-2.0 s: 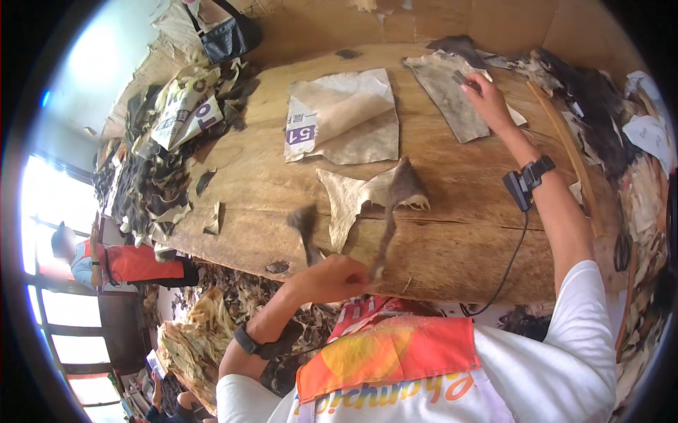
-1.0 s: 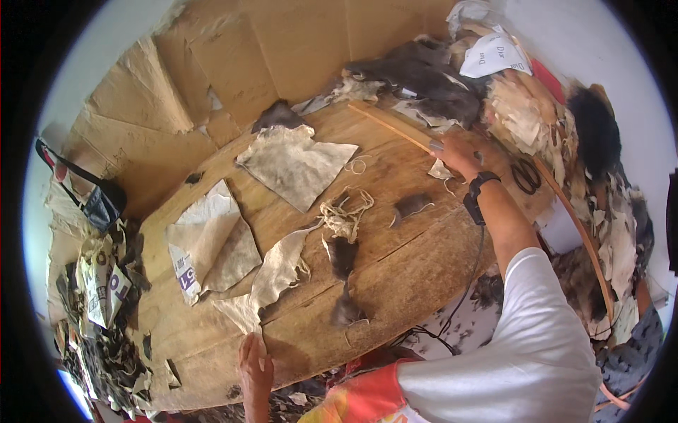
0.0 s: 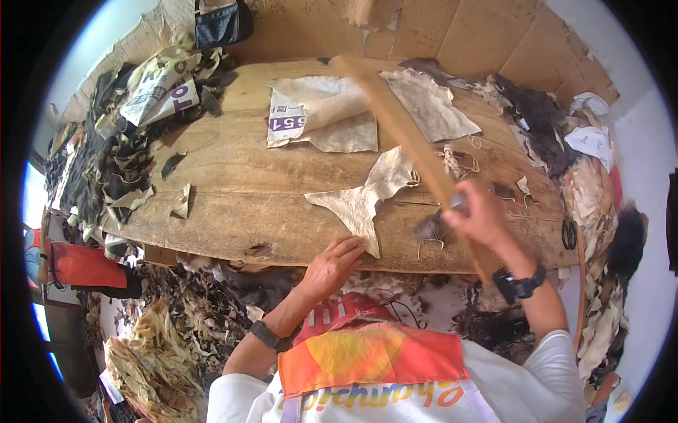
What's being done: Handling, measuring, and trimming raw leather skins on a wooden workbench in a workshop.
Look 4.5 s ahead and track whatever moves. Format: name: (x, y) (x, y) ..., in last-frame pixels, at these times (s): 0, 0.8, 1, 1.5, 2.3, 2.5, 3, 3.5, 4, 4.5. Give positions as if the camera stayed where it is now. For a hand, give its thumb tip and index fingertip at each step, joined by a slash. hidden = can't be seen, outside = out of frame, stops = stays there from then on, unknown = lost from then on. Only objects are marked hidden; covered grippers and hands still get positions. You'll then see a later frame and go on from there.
irregular hide piece with long ragged tail: (371, 192) (388, 175) stops
long wooden ruler: (418, 159) (365, 219) (365, 219) (365, 219) (349, 207) (350, 208) (347, 208) (340, 204) (329, 195) (360, 220)
metal knife with wide curved blade: (458, 201) (387, 214) (469, 192) (412, 204) (373, 206) (374, 205) (367, 205) (358, 197) (343, 187) (318, 171)
narrow hide strip: hidden hidden hidden hidden hidden hidden hidden (343, 220) (340, 220) (325, 216)
left hand: (359, 264)/(364, 248) (369, 263)/(366, 244) (375, 262)/(370, 245) (362, 261)/(369, 249) (363, 251)/(363, 245) (360, 246)/(358, 242) (358, 244)/(354, 242) (354, 243)/(353, 241) (352, 245)/(352, 239) (327, 240)/(326, 235)
right hand: (450, 212)/(459, 191) (390, 219)/(397, 206) (479, 149)/(455, 164) (385, 201)/(370, 201) (355, 221)/(349, 219) (361, 224)/(355, 223) (356, 220)/(356, 217) (344, 210)/(345, 213) (333, 199)/(333, 202) (312, 186)/(314, 189)

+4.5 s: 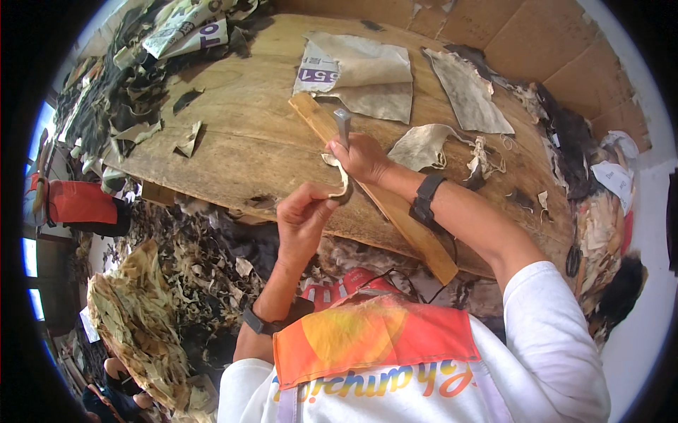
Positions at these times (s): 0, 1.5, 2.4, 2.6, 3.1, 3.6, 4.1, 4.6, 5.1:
irregular hide piece with long ragged tail: (416, 148) (421, 158) (432, 150) (447, 148) (507, 163) (435, 192) (456, 165) (464, 148) (429, 179)
long wooden ruler: (376, 190) (506, 136) (533, 153) stops
metal knife with wide curved blade: (343, 129) (526, 169) (549, 195) stops
left hand: (339, 204)/(339, 198) (364, 199)/(344, 189) (336, 182)/(331, 185) (329, 164)/(324, 167) (329, 114)/(324, 109) (364, 128)/(364, 122) (371, 151)/(373, 138) (357, 149)/(368, 144) (393, 166)/(387, 139)
right hand: (332, 144)/(334, 149) (519, 180)/(525, 172) (468, 184)/(461, 158) (468, 183)/(461, 161) (575, 179)/(564, 179) (537, 203)/(547, 194) (448, 209)/(453, 187) (466, 222)/(468, 221) (422, 174)/(421, 172)

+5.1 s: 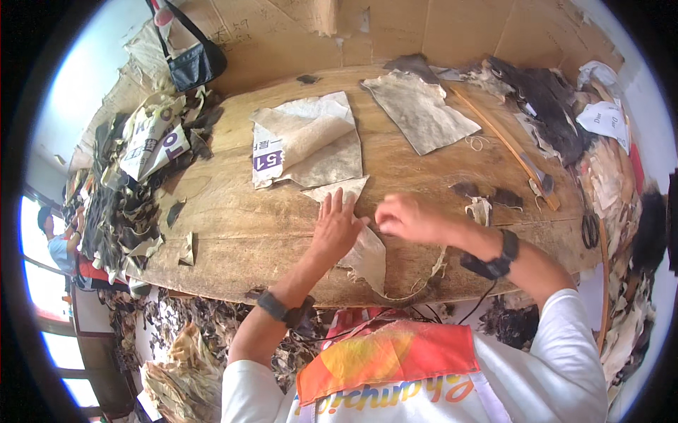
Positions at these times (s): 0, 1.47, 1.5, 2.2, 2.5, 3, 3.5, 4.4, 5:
irregular hide piece with long ragged tail: (366, 252) (369, 272) (369, 272) (369, 272) (369, 272) (369, 272) (369, 272) (369, 272) (352, 241)
white woven sack sheet with purple print: (303, 137) (303, 137) (300, 133) (311, 150) (310, 153) (311, 159) (315, 160) (311, 156) (302, 135)
left hand: (362, 222)/(350, 197) (301, 155)/(286, 143) (294, 153)/(281, 145) (327, 238)/(332, 221) (335, 261)/(344, 244) (341, 277)/(351, 261) (333, 276)/(351, 263) (327, 270)/(344, 256) (330, 236)/(319, 219)
right hand: (383, 228)/(384, 224) (353, 162)/(354, 160) (353, 161)/(354, 159) (375, 193)/(377, 192) (373, 213)/(374, 212) (372, 252)/(368, 245) (382, 236)/(377, 233) (370, 229)/(367, 215) (367, 183)/(373, 178)

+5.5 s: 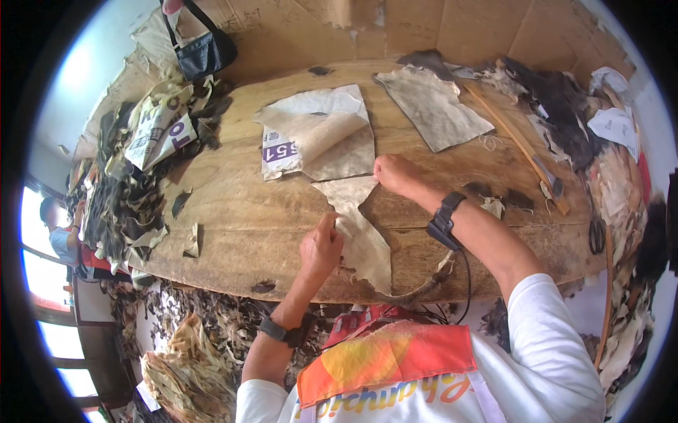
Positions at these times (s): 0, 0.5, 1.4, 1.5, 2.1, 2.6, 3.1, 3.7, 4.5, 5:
left hand: (337, 238)/(336, 219) (343, 224)/(341, 203) (333, 203)/(329, 182) (327, 191)/(327, 176) (329, 189)/(328, 178) (327, 188)/(327, 179) (328, 186)/(327, 179) (327, 184)/(330, 179) stops
right hand: (376, 176)/(381, 174) (372, 175)/(380, 175) (338, 184)/(339, 177) (338, 184)/(339, 177) (338, 189)/(340, 176) (340, 184)/(342, 178) (339, 181)/(341, 177) (340, 184)/(340, 174) (338, 178)/(341, 175) (337, 176)/(341, 175)

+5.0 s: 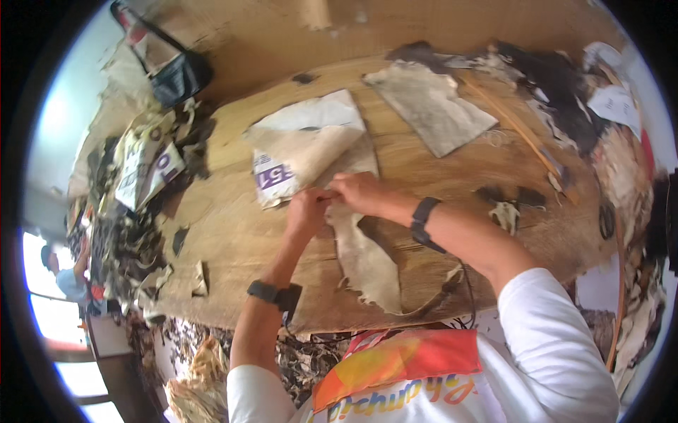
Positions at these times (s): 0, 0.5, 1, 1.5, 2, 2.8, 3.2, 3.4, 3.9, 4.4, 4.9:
irregular hide piece with long ragged tail: (362, 258) (344, 259) (339, 265) (342, 261) (365, 249) (361, 258) (361, 259) (361, 259) (363, 260) (365, 257) (367, 255)
thin pale thread with needle: (496, 139) (496, 139) (483, 137) (504, 145) (470, 149) (350, 195) (352, 196) (340, 199) hidden hidden hidden
left hand: (324, 201)/(326, 196) (315, 205)/(315, 200) (311, 207)/(309, 202) (312, 204)/(311, 199) (328, 197)/(326, 195) (324, 203)/(323, 199) (325, 206)/(324, 201) (323, 206)/(324, 201) (325, 204)/(325, 200) stops
right hand: (334, 197)/(337, 194) (402, 157)/(400, 152) (490, 136)/(489, 133) (510, 131)/(512, 133) (418, 101)/(416, 101) (342, 192)/(342, 190) (340, 192)/(341, 191) (337, 195)/(339, 185) (338, 200)/(333, 182) (334, 200)/(330, 185) (338, 196)/(326, 186)

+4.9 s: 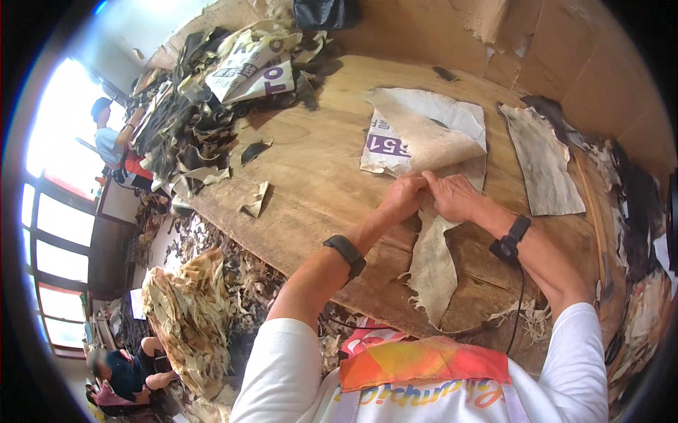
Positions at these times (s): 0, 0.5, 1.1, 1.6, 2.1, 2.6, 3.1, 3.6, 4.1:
irregular hide piece with long ragged tail: (432, 262) (433, 262) (433, 261) (436, 264) (437, 225) (428, 237) (435, 261) (425, 261) (431, 224)
thin pale thread with needle: hidden (505, 209) (509, 209) (503, 206) (431, 219) (438, 226) (428, 180) (439, 214) (434, 234)
left hand: (425, 195)/(428, 190) (422, 190)/(426, 184) (423, 192)/(429, 185) (427, 195)/(423, 188) (422, 199)/(424, 193) (421, 199)/(423, 193) (441, 178)/(446, 188) (428, 195)/(427, 192) (423, 187)/(421, 185)
right hand: (439, 197)/(432, 181) (431, 202)/(433, 199) (436, 199)/(440, 200) (428, 195)/(432, 196) (426, 253)/(431, 253) (405, 284)/(407, 281) (453, 160)/(456, 157) (447, 228)/(447, 224) (424, 285)/(422, 282)

